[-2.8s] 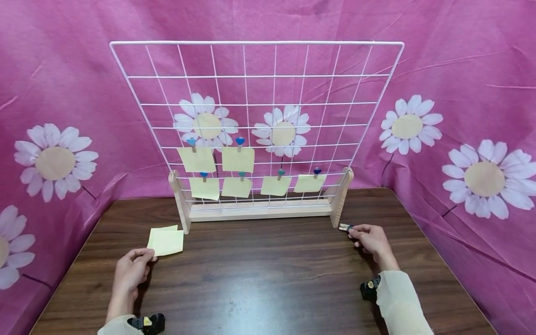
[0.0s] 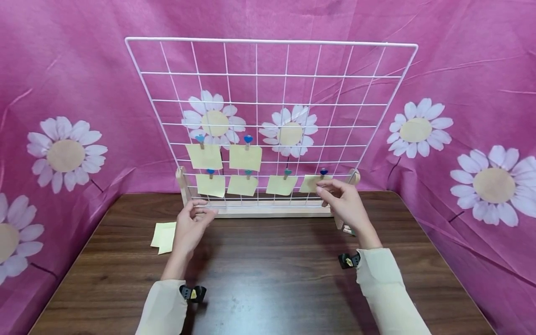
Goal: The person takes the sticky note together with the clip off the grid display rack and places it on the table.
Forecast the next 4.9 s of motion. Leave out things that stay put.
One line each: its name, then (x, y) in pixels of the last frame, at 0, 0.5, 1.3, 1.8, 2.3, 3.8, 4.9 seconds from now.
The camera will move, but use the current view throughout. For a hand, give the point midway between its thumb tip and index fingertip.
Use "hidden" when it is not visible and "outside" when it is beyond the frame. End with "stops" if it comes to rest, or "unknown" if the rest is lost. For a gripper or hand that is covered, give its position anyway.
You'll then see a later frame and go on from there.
left hand: (215, 208) (224, 195) (230, 180) (234, 174) (234, 168) stops
right hand: (323, 188) (309, 174) (290, 162) (278, 151) (264, 143) (248, 137) (250, 136)

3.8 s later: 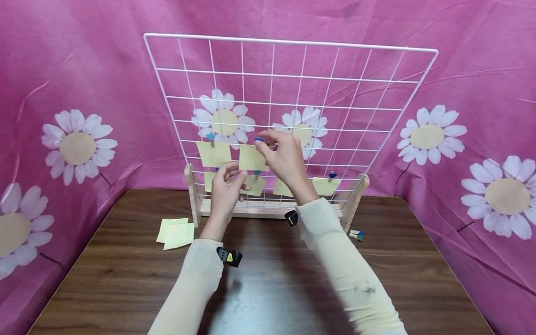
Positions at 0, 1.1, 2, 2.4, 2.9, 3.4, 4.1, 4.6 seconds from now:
yellow sticky note: (252, 158) (252, 161) (252, 162) (250, 166) (244, 170) (237, 176) (229, 183) (223, 188)
blue heart clip: (259, 140) (258, 142) (272, 147) (284, 151) (296, 160) (308, 168) (325, 178) (332, 184)
left hand: (248, 168) (245, 169) (242, 172) (239, 175) (234, 183) (227, 190) (221, 200) (214, 205)
right hand: (260, 137) (262, 137) (280, 137) (294, 142) (307, 153) (319, 163) (336, 174) (344, 182)

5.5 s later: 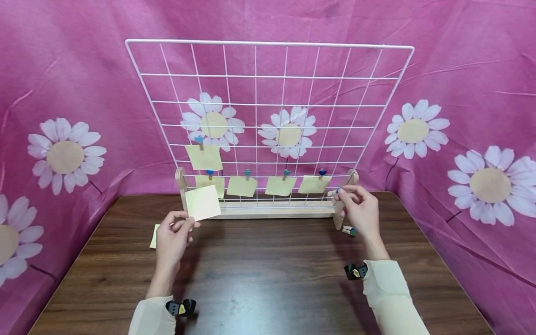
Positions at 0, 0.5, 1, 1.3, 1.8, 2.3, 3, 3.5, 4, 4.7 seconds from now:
yellow sticky note: (203, 203) (200, 212) (197, 221) (200, 227) (204, 232) stops
blue heart clip: (335, 193) (341, 199) (346, 206) (348, 209) (353, 218) (353, 221) stops
left hand: (194, 220) (190, 227) (186, 235) (188, 240) (193, 243) (196, 245) (195, 245) (194, 244) (194, 241) (195, 226)
right hand: (347, 190) (354, 198) (360, 206) (362, 209) (367, 219) (365, 224) (366, 228) (366, 227) (360, 220) (333, 207)

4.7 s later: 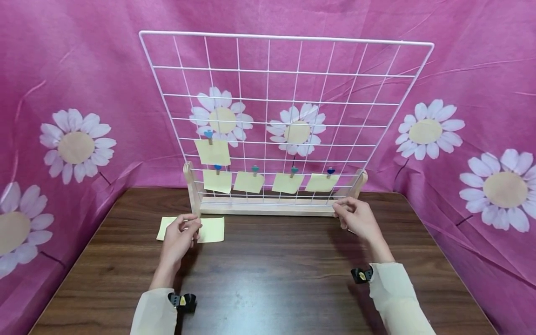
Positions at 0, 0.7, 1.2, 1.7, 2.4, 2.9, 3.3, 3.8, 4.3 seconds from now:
left hand: (201, 220) (204, 194) (205, 175) (203, 165) (204, 163) (206, 160) (206, 160) (205, 161) (204, 164)
right hand: (341, 207) (297, 181) (261, 156) (234, 143) (214, 132) (206, 129) (205, 130) (210, 133) (215, 131)

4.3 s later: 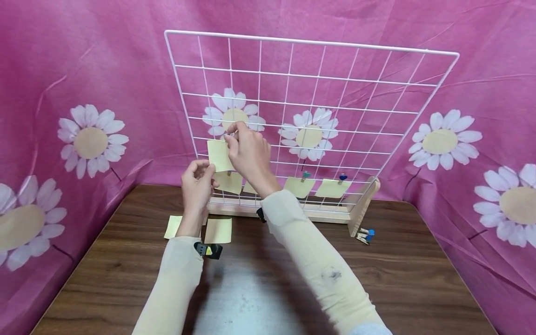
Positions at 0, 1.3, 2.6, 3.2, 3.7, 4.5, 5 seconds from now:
yellow sticky note: (220, 155) (234, 164) (237, 188) (234, 203) (235, 214) (240, 228) (242, 231)
light blue heart clip: (225, 137) (276, 147) (330, 180) (346, 202) (355, 216) (367, 226) (370, 232)
left hand: (216, 165) (223, 174) (222, 196) (217, 213) (219, 226) (222, 238) (223, 240)
right hand: (230, 132) (283, 144) (341, 178) (358, 202) (366, 218) (380, 229) (386, 237)

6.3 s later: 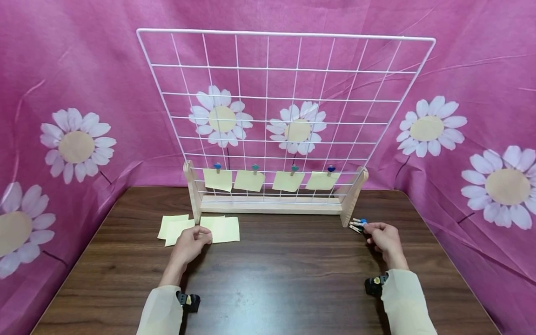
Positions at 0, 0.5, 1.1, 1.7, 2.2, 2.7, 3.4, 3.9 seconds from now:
left hand: (214, 239) (215, 237) (229, 230) (255, 225) (270, 220) (288, 210) (303, 203) (313, 193)
right hand: (373, 230) (377, 226) (372, 217) (365, 208) (360, 199) (353, 184) (345, 172) (341, 168)

